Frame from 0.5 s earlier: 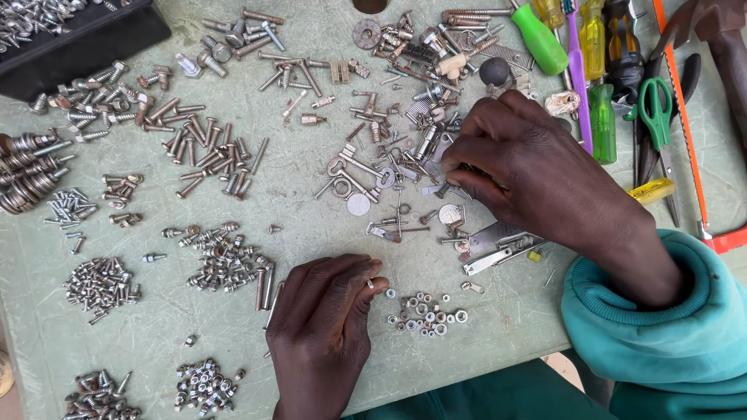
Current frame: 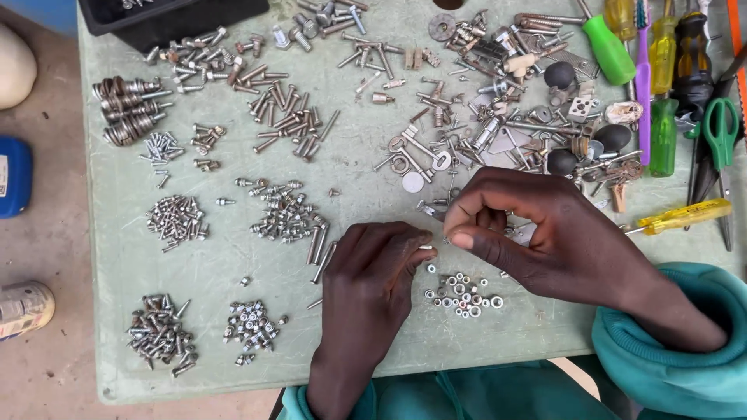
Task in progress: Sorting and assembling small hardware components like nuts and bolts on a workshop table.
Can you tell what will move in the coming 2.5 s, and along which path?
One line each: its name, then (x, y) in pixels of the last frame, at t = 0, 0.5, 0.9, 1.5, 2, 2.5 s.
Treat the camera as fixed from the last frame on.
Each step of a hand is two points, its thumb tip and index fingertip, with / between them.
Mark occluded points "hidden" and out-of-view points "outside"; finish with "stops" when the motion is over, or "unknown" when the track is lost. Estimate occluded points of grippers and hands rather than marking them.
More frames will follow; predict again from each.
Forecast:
tiny metal nut: hidden hidden hidden hidden (514, 189) (456, 240)
right hand: (454, 234)/(450, 237) (452, 243)/(433, 236) (440, 259)/(429, 254) (529, 196)/(525, 182) (523, 193)/(529, 185) (466, 241)/(468, 247)

